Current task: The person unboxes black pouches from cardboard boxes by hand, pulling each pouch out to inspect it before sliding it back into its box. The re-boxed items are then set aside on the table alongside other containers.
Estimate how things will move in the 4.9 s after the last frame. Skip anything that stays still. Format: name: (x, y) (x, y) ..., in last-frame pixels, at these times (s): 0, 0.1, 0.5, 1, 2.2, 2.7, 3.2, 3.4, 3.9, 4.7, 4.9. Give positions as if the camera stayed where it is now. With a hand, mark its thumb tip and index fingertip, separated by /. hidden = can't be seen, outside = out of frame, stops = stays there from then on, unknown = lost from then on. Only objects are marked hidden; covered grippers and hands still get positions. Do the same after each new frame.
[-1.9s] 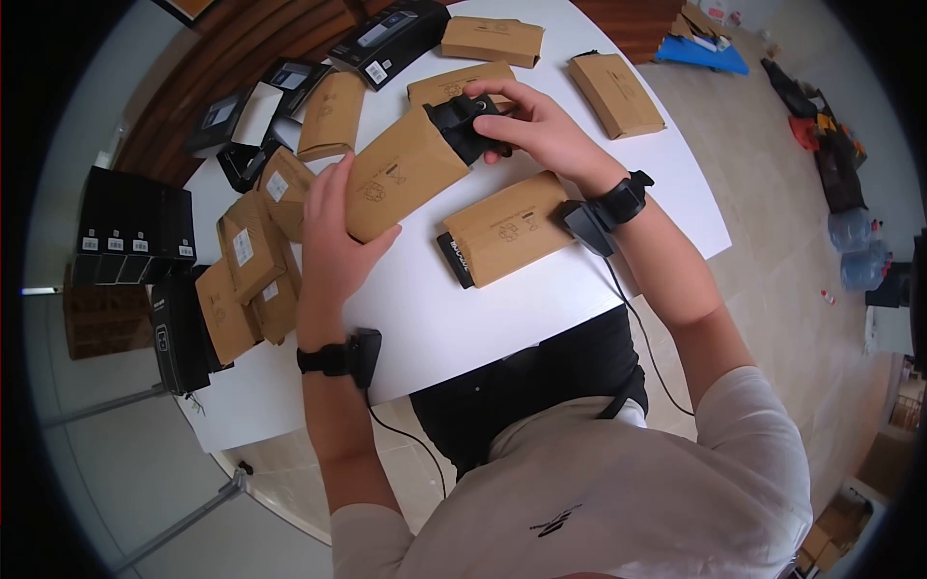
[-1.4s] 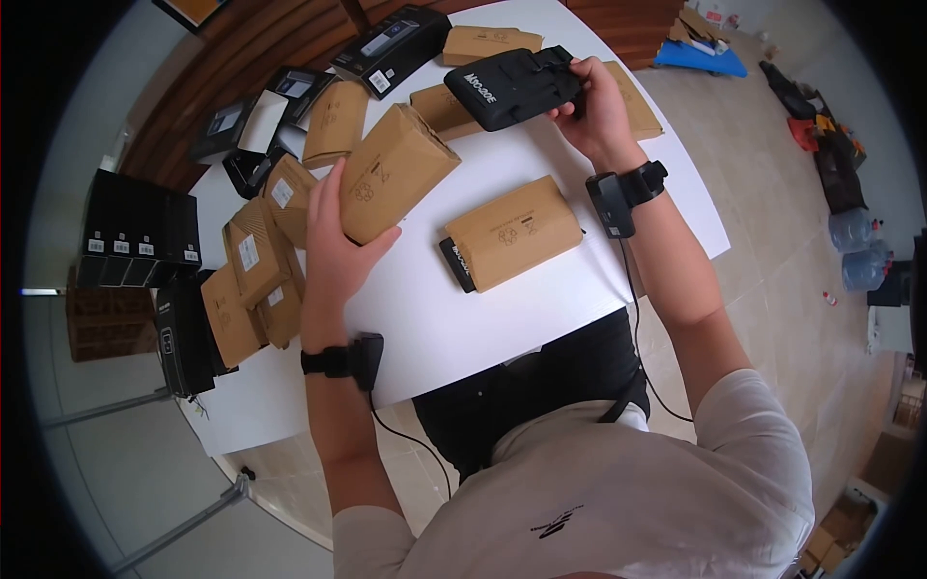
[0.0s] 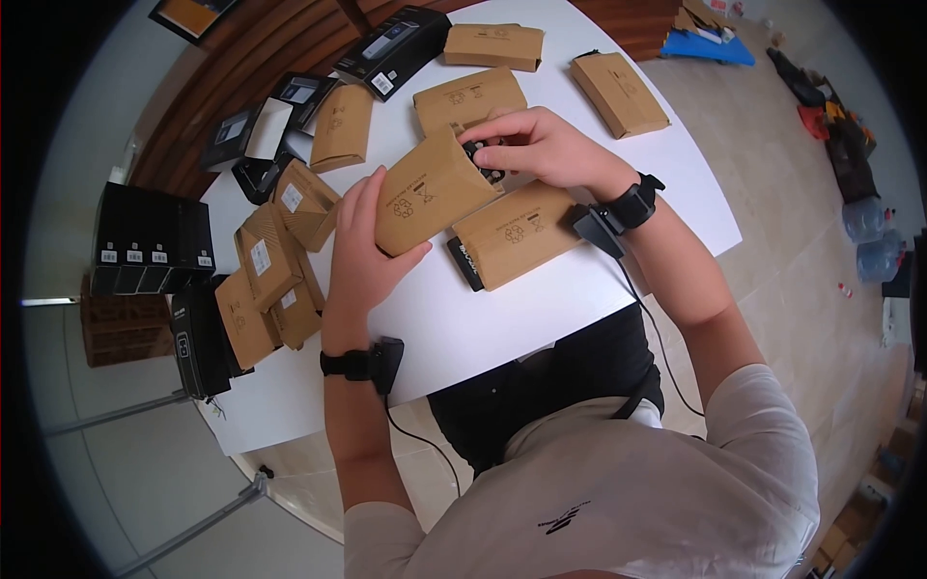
brown cardboard sleeve box: (430, 190) (432, 191) (429, 203) (447, 215) stops
black pouch: (487, 158) (481, 160) (473, 170) (480, 177) (480, 177) (480, 177) (480, 177) (480, 177) (480, 177) hidden hidden
brown cardboard sleeve box: (468, 100) (468, 100) (469, 105) (472, 78) (436, 194) (418, 184) (405, 177) (373, 165) (411, 178) stops
black pouch: hidden hidden hidden hidden hidden (482, 148) (478, 127) (528, 68) (477, 125) (473, 140) (464, 138)
left hand: (421, 245)/(384, 169) (419, 245)/(385, 171) (417, 254)/(385, 180) (401, 226)/(357, 172) (424, 247)/(382, 174) (413, 236)/(366, 174) (402, 227)/(352, 171) (387, 218)/(329, 170) (408, 229)/(353, 171) (415, 233)/(365, 169) (415, 233)/(365, 169)
right hand: (479, 153)/(455, 139) (487, 135)/(475, 130) (517, 105)/(529, 110) (535, 78)/(529, 87) (482, 183)/(474, 178) (489, 144)/(488, 149) (498, 107)/(490, 105) (563, 62)/(543, 73) (496, 105)/(495, 97) (492, 138)/(483, 123) (491, 142)/(479, 134)

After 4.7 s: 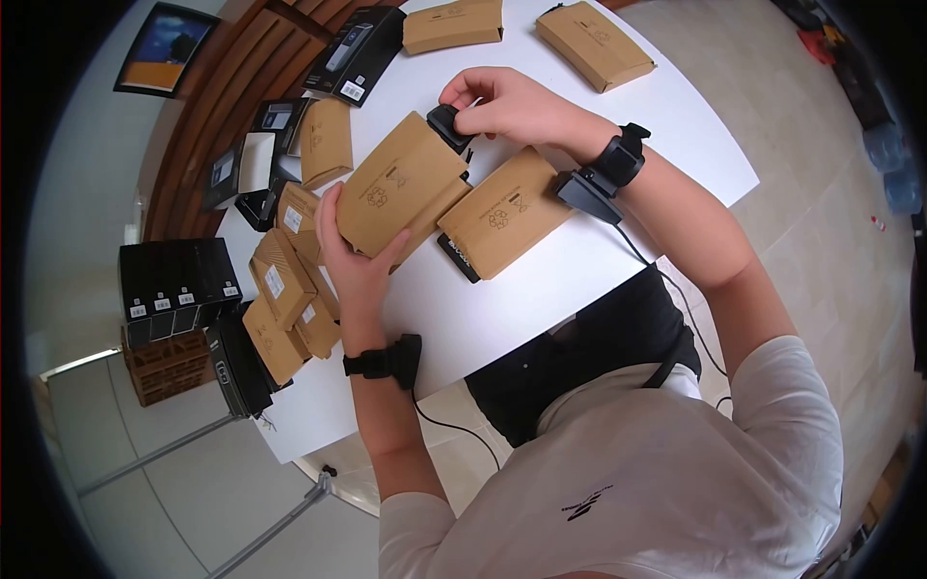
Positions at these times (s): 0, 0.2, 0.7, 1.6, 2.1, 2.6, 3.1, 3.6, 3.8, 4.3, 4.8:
brown cardboard sleeve box: (436, 213) (436, 213) (436, 213) (404, 211) (394, 211) (384, 212) (390, 204) (388, 196) (388, 193) (373, 188) (386, 195)
black pouch: hidden hidden hidden (453, 173) (444, 168) (433, 163) (445, 155) (449, 130) (447, 133) (469, 74) (442, 148)
brown cardboard sleeve box: (397, 182) (397, 181) (420, 149) (415, 110) stops
black pouch: (449, 126) (439, 126) (418, 128) (380, 133) stops
left hand: (406, 232)/(342, 184) (406, 232)/(342, 184) (420, 236)/(346, 177) (416, 247)/(381, 195) unknown
right hand: (453, 124)/(446, 110) (453, 129)/(442, 123) (451, 101)/(453, 118) (460, 361)/(484, 371) outside/(471, 564) (454, 335)/(478, 325) (437, 163)/(455, 161) (470, 90)/(465, 97) (460, 99)/(451, 103) (512, 33)/(491, 42) (446, 130)/(443, 121)

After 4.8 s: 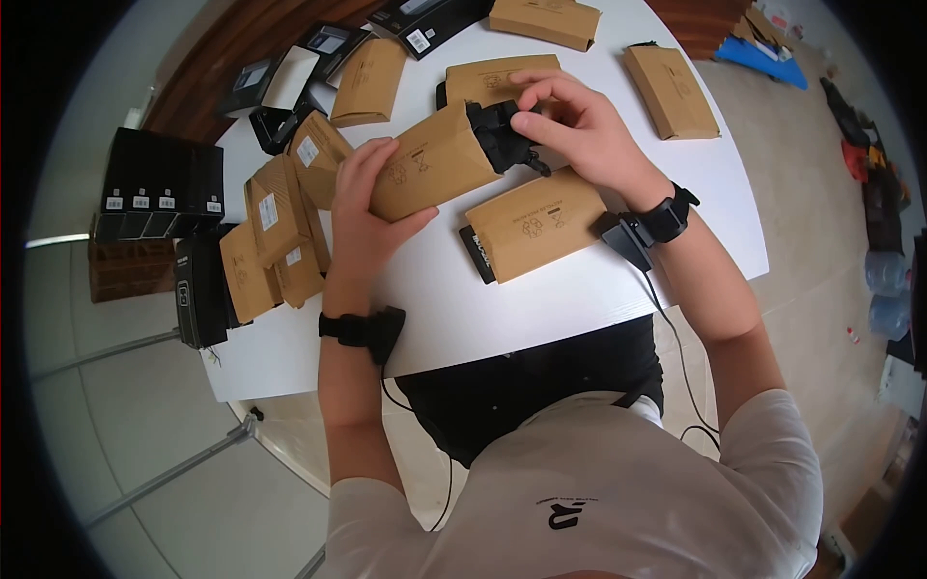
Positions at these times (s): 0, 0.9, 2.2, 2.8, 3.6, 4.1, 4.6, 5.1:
brown cardboard sleeve box: (432, 162) (439, 183) (450, 207) stops
black pouch: (503, 135) (509, 166) hidden hidden (506, 160) hidden hidden hidden
brown cardboard sleeve box: (535, 223) (537, 224) (446, 157) (434, 154) (411, 150) (428, 159) (446, 169) (451, 161)
black pouch: (475, 253) (480, 266) (378, 191) (510, 117) (529, 93) (505, 112) (516, 158) (387, 192)
left hand: (426, 209)/(397, 143) (433, 220)/(418, 159) (432, 212)/(384, 136) (418, 204)/(381, 135) (389, 196)/(360, 134) (413, 204)/(380, 135) (423, 216)/(387, 132) (434, 239)/(367, 127)
right hand: (520, 121)/(518, 110) (557, 161)/(592, 168) (499, 147)/(481, 125) (532, 101)/(515, 100) (587, 65)/(568, 69) (528, 87)/(516, 97) (494, 144)/(491, 133) (497, 136)/(487, 115)

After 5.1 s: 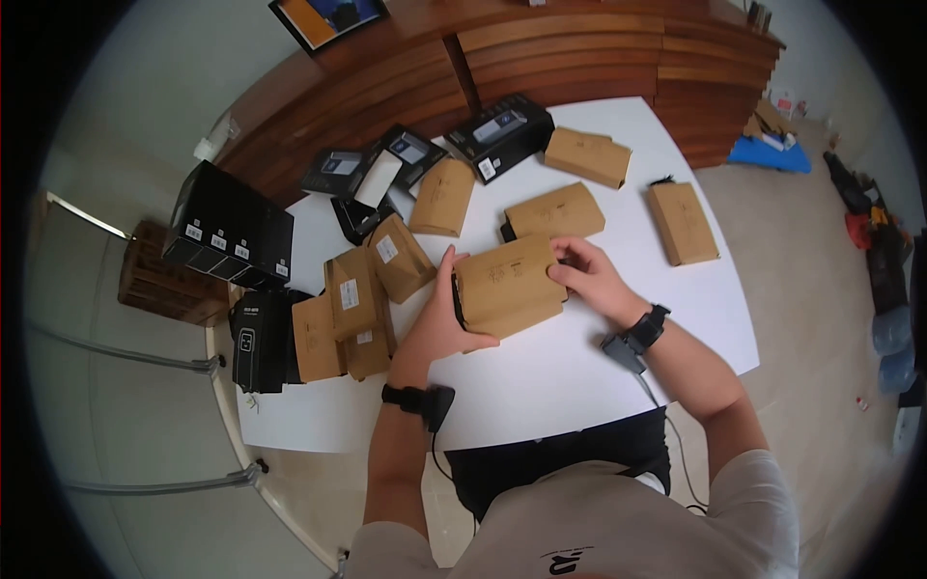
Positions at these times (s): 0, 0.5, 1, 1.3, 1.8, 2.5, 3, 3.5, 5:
brown cardboard sleeve box: (519, 318) (495, 300) (515, 298) (501, 302) (558, 290) (556, 268) (513, 266) (539, 267) (520, 273)
black pouch: hidden (554, 282) (563, 280) (544, 279) (593, 264) (587, 252) (582, 244) (599, 253) (608, 245)
brown cardboard sleeve box: (508, 281) (581, 319) (567, 343) stops
black pouch: (456, 300) (530, 343) (516, 364) stops
left hand: (492, 343)/(450, 246) (491, 338)/(484, 278) (502, 343)/(487, 273) (487, 345)/(470, 277) (527, 338)/(520, 258) (534, 299)/(553, 227) (496, 295)/(512, 219) (515, 290)/(532, 222) (532, 298)/(530, 237)
right hand: (550, 271)/(543, 251) (626, 310)/(611, 297) (611, 339)/(610, 325) (619, 284)/(616, 273) (591, 268)/(577, 248) (597, 253)/(585, 236) (615, 241)/(598, 222) (605, 246)/(595, 221) (618, 247)/(611, 227)

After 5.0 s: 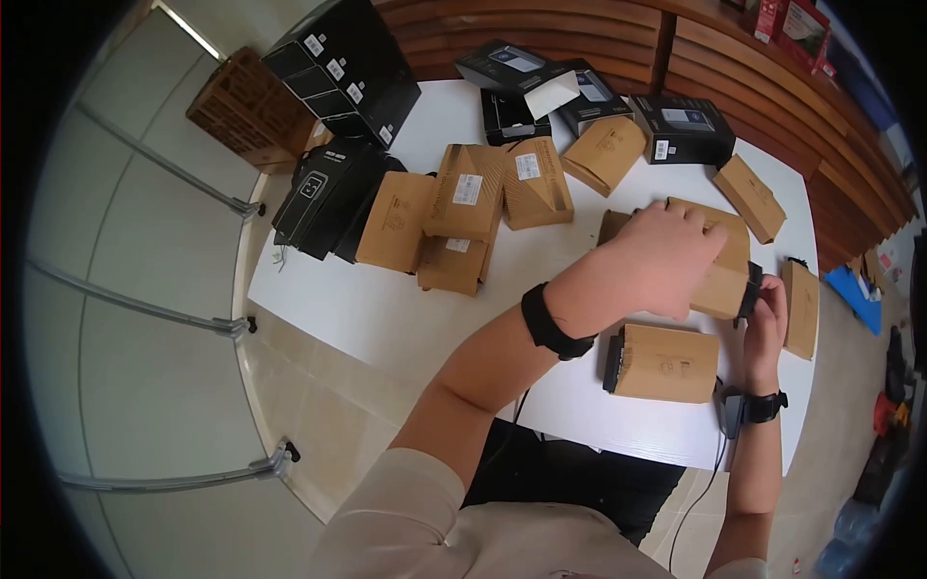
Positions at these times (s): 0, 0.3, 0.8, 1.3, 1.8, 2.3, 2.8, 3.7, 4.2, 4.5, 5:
brown cardboard sleeve box: (702, 271) (700, 297) (669, 282) (674, 294) stops
black pouch: (750, 292) hidden hidden hidden hidden hidden hidden (707, 295) stops
brown cardboard sleeve box: (717, 220) (717, 220) (709, 234) (727, 240) (711, 270) (716, 294) (716, 293) (676, 216) (725, 286) (730, 292) (749, 258)
black pouch: (663, 224) (663, 224) (665, 216) hidden hidden hidden hidden (794, 274) (766, 287) hidden hidden
left hand: (675, 302)/(705, 241) (669, 316)/(702, 267) (637, 302)/(661, 254) (675, 275)/(697, 205) (679, 287)/(718, 236) (693, 308)/(736, 265) (681, 301)/(731, 262) (646, 246)/(684, 178) (683, 296)/(734, 254) (688, 302)/(741, 262) (649, 298)/(683, 220)
right hand: (761, 300)/(759, 278) (746, 302)/(744, 291) (741, 274)/(738, 271) (757, 277)/(750, 276) (747, 302)/(740, 287) (728, 304)/(723, 288) (721, 316)/(724, 291) (801, 289)/(790, 276) (772, 293)/(757, 252) (756, 297)/(752, 258) (766, 272)/(779, 260)

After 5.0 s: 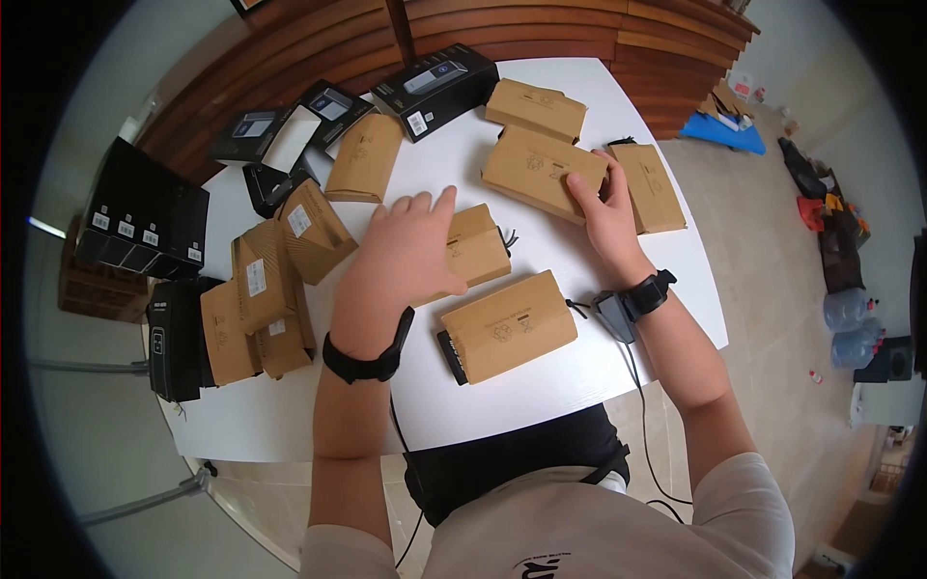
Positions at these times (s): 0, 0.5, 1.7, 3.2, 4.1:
brown cardboard sleeve box: (463, 249) (453, 245) (443, 236) (507, 263) (472, 266)
black pouch: (507, 240) (500, 231) (551, 215) hidden (503, 260)
brown cardboard sleeve box: (545, 174) (521, 188) (512, 179) stops
black pouch: (450, 358) (450, 358) (450, 358) (450, 358) (467, 384)
left hand: (450, 279)/(445, 185) (433, 277)/(445, 202) (432, 270)/(445, 198) (488, 290)/(510, 214) (479, 276)/(470, 229)
right hand: (571, 177)/(588, 155) (559, 189)/(576, 165) (577, 202)/(557, 183) (539, 256)/(526, 194) (534, 278)/(550, 288)

